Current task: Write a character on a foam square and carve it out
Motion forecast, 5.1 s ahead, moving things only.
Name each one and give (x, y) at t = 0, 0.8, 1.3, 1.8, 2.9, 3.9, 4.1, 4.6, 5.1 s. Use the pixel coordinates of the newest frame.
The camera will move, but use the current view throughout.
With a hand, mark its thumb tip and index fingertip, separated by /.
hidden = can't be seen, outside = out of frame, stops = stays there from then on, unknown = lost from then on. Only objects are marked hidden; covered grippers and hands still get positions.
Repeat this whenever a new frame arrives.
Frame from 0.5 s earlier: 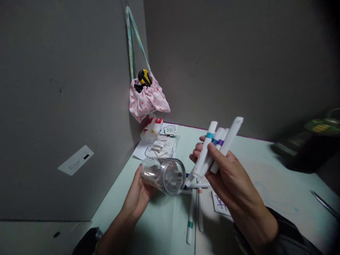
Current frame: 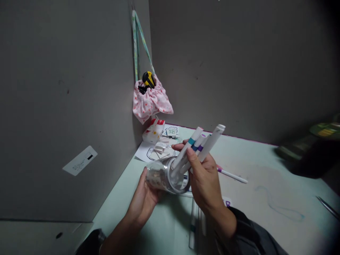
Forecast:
clear plastic cup with patterned sleeve: (166, 175) (156, 170) (158, 176) (144, 168) (156, 177) (168, 179) (169, 179) (163, 175) (166, 177)
bunch of white markers (teal, purple, pink): (195, 150) (170, 174) (164, 181) (152, 172) (162, 183) hidden hidden hidden hidden
bunch of white markers with a dark blue pen: (191, 185) (191, 185) (191, 185) (175, 182) hidden (170, 173) (178, 178) (169, 176) (174, 176)
pair of white markers with green and orange bands: (197, 223) (197, 223) (197, 223) (197, 223) (197, 223) (197, 223) (197, 223) (196, 213) (256, 152)
left hand: (149, 168)/(161, 162) (144, 168)/(154, 161) (142, 167)/(153, 162) (131, 163)/(145, 155) (139, 164)/(152, 161) (152, 171)/(165, 166) (150, 171)/(163, 166) (146, 168)/(156, 164) (148, 170)/(158, 165)
right hand: (187, 146)/(180, 145) (159, 170)/(158, 148) (189, 166)/(185, 166) (191, 188)/(184, 187) (179, 179)/(175, 176) (180, 158)/(183, 150) (196, 150)/(194, 144) (199, 224)/(189, 226) (244, 154)/(241, 150)

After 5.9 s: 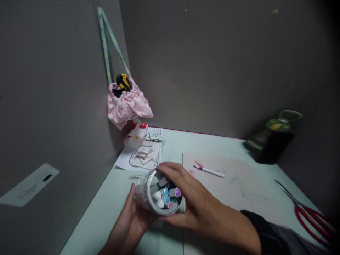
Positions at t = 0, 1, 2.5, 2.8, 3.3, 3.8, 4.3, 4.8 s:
clear plastic cup with patterned sleeve: (157, 192) (233, 134) (236, 134) stops
white marker with purple band: (209, 171) (209, 171) (228, 146) (230, 148) stops
silver craft knife: (137, 177) (137, 177) (137, 177) (137, 177) (137, 177) (144, 173) (206, 243) (225, 249)
small clear knife cap: hidden (137, 176) (137, 176) (137, 176) (137, 176) (154, 195) (174, 218) (201, 247)
left hand: (140, 185)/(153, 178) (151, 189)/(160, 185) (158, 196)/(163, 190) (165, 201)/(170, 198) outside/(201, 242) (145, 179)/(149, 173) (203, 251)/(207, 237) (198, 247)/(199, 216)
right hand: (164, 219)/(159, 167) (233, 134)/(233, 128) (226, 151)/(226, 147) (227, 161)/(223, 158) (216, 216)/(209, 189) (226, 232)/(215, 213) (213, 226)/(199, 211) (236, 221)/(223, 248)

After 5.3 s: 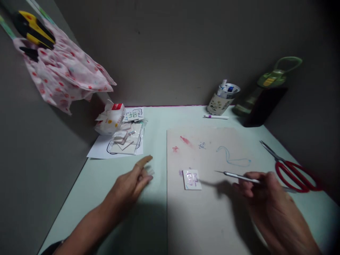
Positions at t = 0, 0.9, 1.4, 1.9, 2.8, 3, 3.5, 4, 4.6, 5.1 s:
white foam square with purple character: (192, 179) (201, 175) stops
silver craft knife: (255, 181) (239, 172) (238, 177) (234, 173) (231, 176) stops
small clear knife cap: (149, 171) (145, 164) stops
left hand: (147, 176)/(150, 160) (197, 184)/(198, 158) (191, 186)/(198, 186) (192, 181)/(199, 181) (195, 181)/(200, 179) stops
right hand: (267, 169)/(251, 178) (219, 167)/(218, 166) (214, 168)/(215, 168) (212, 168)/(213, 172) (209, 168)/(210, 174) stops

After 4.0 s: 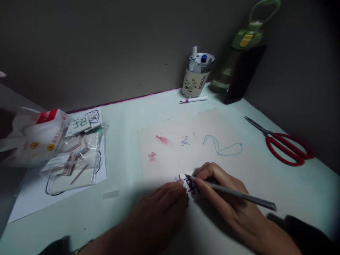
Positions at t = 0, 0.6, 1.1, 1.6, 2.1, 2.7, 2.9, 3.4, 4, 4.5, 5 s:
white foam square with purple character: (190, 186) (191, 186) (191, 186) (191, 186) (191, 186) (191, 186) (191, 187) (195, 194) (207, 204) (203, 201) (200, 198)
silver craft knife: (231, 191) (231, 193) (232, 194) (232, 194) (233, 194) (233, 195) (233, 191) (227, 189) (230, 187) (224, 190) (255, 192)
left hand: (183, 207)/(190, 196) (182, 206)/(189, 196) (182, 206)/(189, 196) (181, 205)/(190, 194) (180, 205)/(189, 194) (178, 205)/(189, 196) (175, 201)/(189, 187) (186, 200)/(182, 162) (180, 197)/(189, 168) (178, 200)/(193, 165) (181, 199)/(193, 160)
right hand: (198, 183)/(199, 188) (198, 183)/(199, 189) (199, 184)/(201, 191) (200, 184)/(201, 191) (200, 184)/(202, 193) (200, 183)/(202, 192) (200, 181)/(204, 192) (200, 184)/(205, 195) (205, 190)/(213, 202) (205, 197)/(211, 206) (220, 191)/(225, 204)

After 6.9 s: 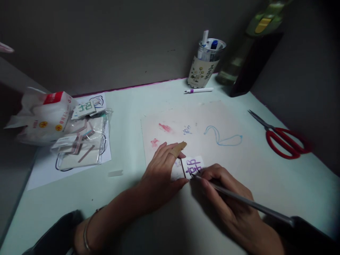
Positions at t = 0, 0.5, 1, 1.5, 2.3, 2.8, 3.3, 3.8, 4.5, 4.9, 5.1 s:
white foam square with purple character: (193, 167) (193, 167) (193, 167) (192, 167) (193, 167) (193, 167) (193, 168) (194, 167) (196, 174) stops
silver craft knife: (240, 198) (240, 198) (238, 197) (237, 198) (237, 200) (238, 201) (238, 203) (238, 201) (266, 177) (249, 179) (246, 176)
left hand: (184, 177)/(186, 146) (186, 176)/(186, 145) (188, 176)/(185, 145) (188, 177)/(184, 145) (190, 176)/(185, 145) (188, 176)/(185, 145) (190, 177)/(185, 145) (186, 176)/(186, 145) (190, 188)/(183, 146) (184, 184)/(186, 151) (183, 183)/(187, 150)
right hand: (204, 181)/(203, 186) (203, 181)/(203, 186) (202, 180)/(202, 186) (202, 182)/(202, 188) (203, 183)/(203, 190) (203, 184)/(204, 192) (203, 183)/(205, 192) (204, 184)/(205, 193) (226, 166)/(224, 172) (211, 168)/(210, 174) (209, 168)/(209, 173)

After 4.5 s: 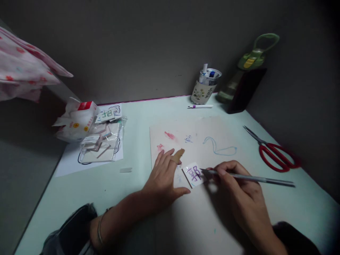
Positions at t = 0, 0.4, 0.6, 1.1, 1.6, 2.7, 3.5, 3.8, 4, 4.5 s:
silver craft knife: (247, 178) (234, 179) (233, 177) (238, 180) (234, 176) (235, 176) (215, 194) (223, 195) stops
left hand: (189, 189)/(185, 150) (184, 185)/(186, 155) (183, 184)/(187, 154) (185, 186)/(188, 155) (187, 184)/(188, 155) (193, 192)/(189, 157) (183, 181)/(182, 156) (189, 181)/(182, 158) stops
right hand: (217, 168)/(216, 174) (206, 170)/(205, 175) (204, 170)/(204, 174) (205, 169)/(204, 172) (203, 167)/(204, 172) (206, 168)/(205, 172) (199, 188)/(202, 176) (204, 189)/(207, 182) stops

